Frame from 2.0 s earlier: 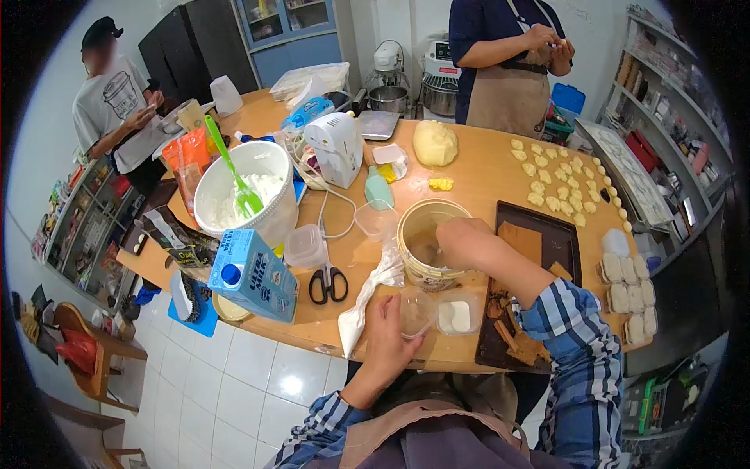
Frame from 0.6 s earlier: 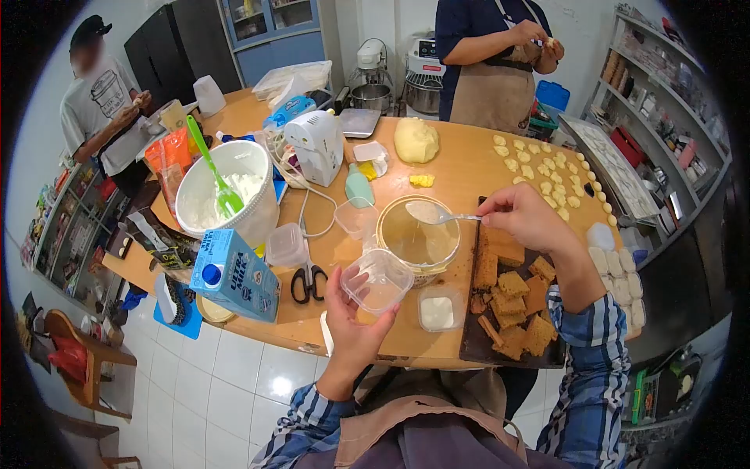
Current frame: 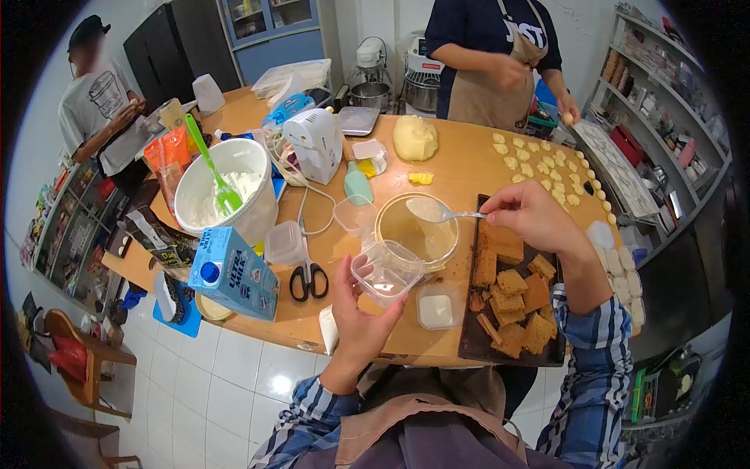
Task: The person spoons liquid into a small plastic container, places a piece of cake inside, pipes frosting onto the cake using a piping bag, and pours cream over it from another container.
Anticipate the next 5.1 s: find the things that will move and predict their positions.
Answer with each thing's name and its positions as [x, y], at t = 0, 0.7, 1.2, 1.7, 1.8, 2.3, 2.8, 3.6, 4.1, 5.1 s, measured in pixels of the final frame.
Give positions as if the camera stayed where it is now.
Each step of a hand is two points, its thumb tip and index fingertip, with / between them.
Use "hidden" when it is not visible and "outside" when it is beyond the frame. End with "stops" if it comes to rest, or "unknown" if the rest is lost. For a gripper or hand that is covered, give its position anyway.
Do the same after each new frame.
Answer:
small clear plastic container: [387, 272] [388, 270] [388, 272] [390, 275] [388, 274] [386, 274] [378, 269] [361, 278] [359, 273] [374, 263]
metal spoon: [451, 215] [408, 266] [409, 267] [405, 270] [401, 266] [401, 265] [423, 230] [413, 243] [439, 219] [452, 208]
left hand: [401, 298]/[351, 255] [405, 300]/[350, 256] [404, 301]/[348, 257] [406, 303]/[351, 260] [404, 303]/[349, 260] [402, 303]/[347, 260] [393, 296]/[337, 256] [380, 304]/[325, 267] [379, 300]/[323, 263] [391, 292]/[337, 252]
right hand: [492, 219]/[486, 215] [458, 275]/[461, 270] [462, 289]/[462, 273] [454, 299]/[452, 281] [455, 296]/[454, 279] [458, 283]/[450, 269] [468, 235]/[463, 231] [433, 242]/[432, 240] [480, 221]/[476, 218] [492, 212]/[489, 208]

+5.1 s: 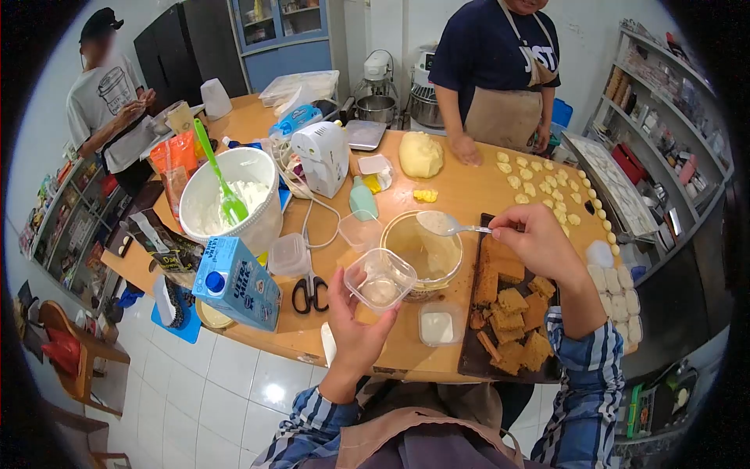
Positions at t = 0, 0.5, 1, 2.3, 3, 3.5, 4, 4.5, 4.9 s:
small clear plastic container: [380, 280] [385, 276] [391, 276] [399, 309] [398, 316] stops
metal spoon: [458, 229] [456, 227] [426, 263] [415, 301] [417, 310] [424, 309] [425, 317] [423, 315] [419, 315]
left hand: [395, 308]/[345, 268] [399, 303]/[350, 262] [405, 304]/[354, 262] [419, 341]/[364, 286] [411, 339]/[364, 293] [410, 338]/[368, 294] [405, 342]/[373, 291] [408, 350]/[363, 292] [410, 349]/[363, 294]
right hand: [498, 234]/[494, 230] [498, 233]/[495, 231] [476, 265]/[471, 258] [456, 336]/[459, 321] [463, 350]/[457, 330] [469, 350]/[468, 334] [465, 354]/[466, 340] [462, 349]/[463, 335] [457, 352]/[459, 337]

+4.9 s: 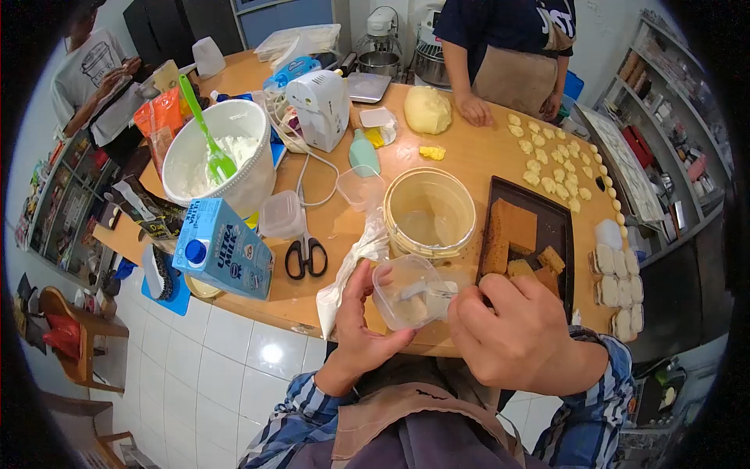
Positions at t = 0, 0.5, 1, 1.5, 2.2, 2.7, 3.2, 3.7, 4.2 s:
small clear plastic container: [408, 293] [405, 294] [401, 294] [406, 264] [382, 270] [368, 302] [447, 337] [474, 330] [467, 339]
metal spoon: [429, 290] [427, 288] [428, 284] [460, 245] [442, 227] [453, 231] stops
crumpled white tissue: [577, 318] [577, 318] [577, 318] [577, 318] [577, 318] [577, 318] [579, 323] [582, 358] [485, 358]
left hand: [415, 326]/[364, 262] [418, 328]/[366, 262] [416, 327]/[362, 261] [417, 298]/[359, 239] [401, 305]/[334, 250] [348, 337]/[359, 263] [414, 342]/[450, 302] [448, 344]/[472, 290] [444, 355]/[471, 300]
right hand: [473, 340]/[478, 323] [471, 342]/[476, 326] [482, 337]/[481, 314] [528, 306]/[523, 261] [463, 222]/[462, 218] [507, 335]/[513, 328] [580, 333]/[583, 318] [591, 362]/[589, 358] [495, 364]/[491, 351]

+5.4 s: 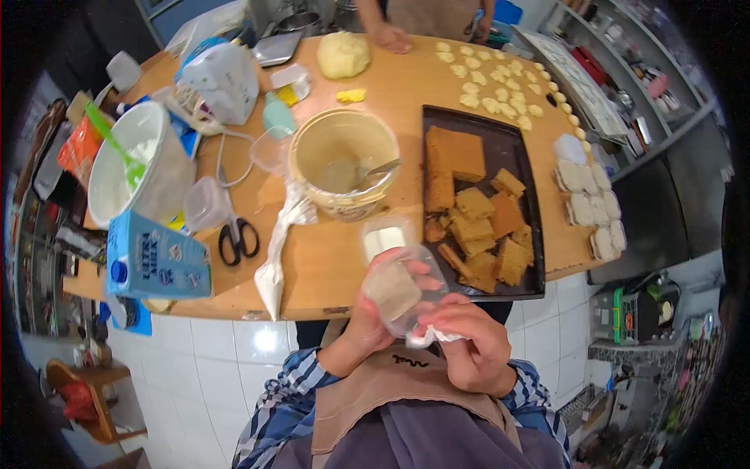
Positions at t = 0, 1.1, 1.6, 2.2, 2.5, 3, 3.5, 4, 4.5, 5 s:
small clear plastic container: [404, 291] [353, 296] [347, 296] [371, 286] [364, 289] [353, 291] [351, 287] stops
crumpled white tissue: [431, 337] [547, 236] [549, 232] stops
square piece of brown sponge cake: [473, 204] [473, 204] [473, 203] [470, 199] [470, 198] [478, 205] [459, 220] [351, 286] [347, 292] [343, 290]
left hand: [363, 303]/[404, 247] [309, 320]/[364, 248] [312, 315]/[341, 277] [342, 301]/[366, 262] [335, 302]/[363, 266] [322, 299]/[353, 270] [319, 288]/[341, 262] [304, 289]/[341, 261] [310, 295]/[338, 265] [307, 293]/[334, 264]
right hand: [446, 327]/[439, 320] [535, 229]/[539, 217] [480, 196]/[488, 184] [474, 201]/[481, 178] [473, 200]/[484, 171] [487, 210]/[488, 180] [473, 223]/[476, 186] [361, 293]/[362, 252] [361, 298]/[355, 263] [376, 288]/[354, 251]

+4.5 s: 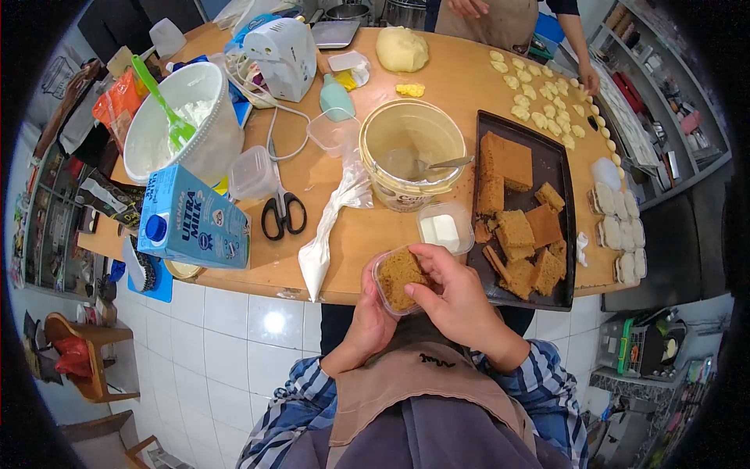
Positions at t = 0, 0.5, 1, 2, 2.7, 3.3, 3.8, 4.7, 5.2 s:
small clear plastic container: [401, 280] [399, 278] [390, 276] [407, 288] [412, 299] [415, 299] [416, 299] [408, 300] [412, 305]
square piece of brown sponge cake: [401, 279] [397, 276] [388, 276] [405, 286] [408, 297] [412, 294] [411, 295] [403, 296] [403, 309]
left hand: [365, 278]/[391, 252] [362, 276]/[386, 251] [356, 274]/[380, 249] [373, 276]/[399, 259] [378, 277]/[414, 261] [380, 276]/[416, 262] [387, 277]/[419, 262] [353, 286]/[417, 263] [372, 288]/[434, 272]
right hand: [415, 287]/[413, 252] [431, 278]/[415, 239] [422, 274]/[413, 244] [436, 280]/[427, 263] [427, 293]/[419, 278] [443, 295]/[435, 277] [444, 293]/[441, 279] [424, 326]/[410, 298] [415, 323]/[411, 297]

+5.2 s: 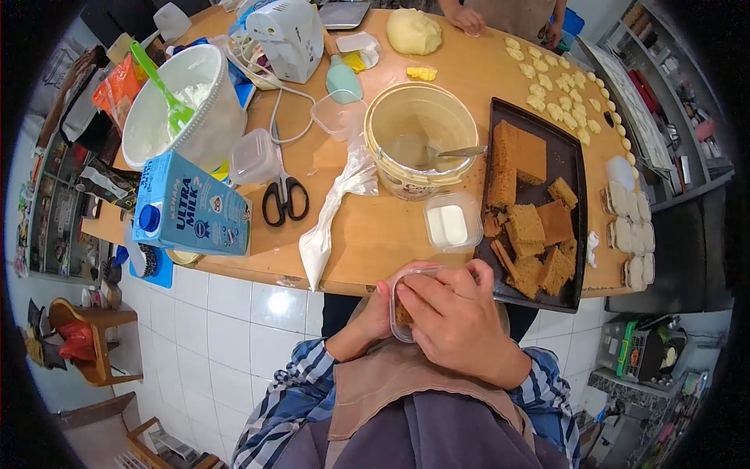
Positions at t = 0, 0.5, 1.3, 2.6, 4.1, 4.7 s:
small clear plastic container: [414, 303] [420, 299] [421, 303] [424, 301] [426, 294] [435, 296]
square piece of brown sponge cake: [404, 307] [416, 296] [414, 302] [419, 299] [421, 292] [431, 293]
left hand: [372, 284]/[440, 267] [366, 266]/[433, 261] [364, 260]/[438, 269] [371, 257]/[437, 263] [366, 246]/[443, 257] [383, 248]/[453, 260]
right hand: [416, 322]/[412, 295] [457, 312]/[448, 291] [434, 337]/[419, 328] [465, 324]/[454, 295] [457, 333]/[455, 318] [476, 314]/[470, 288]

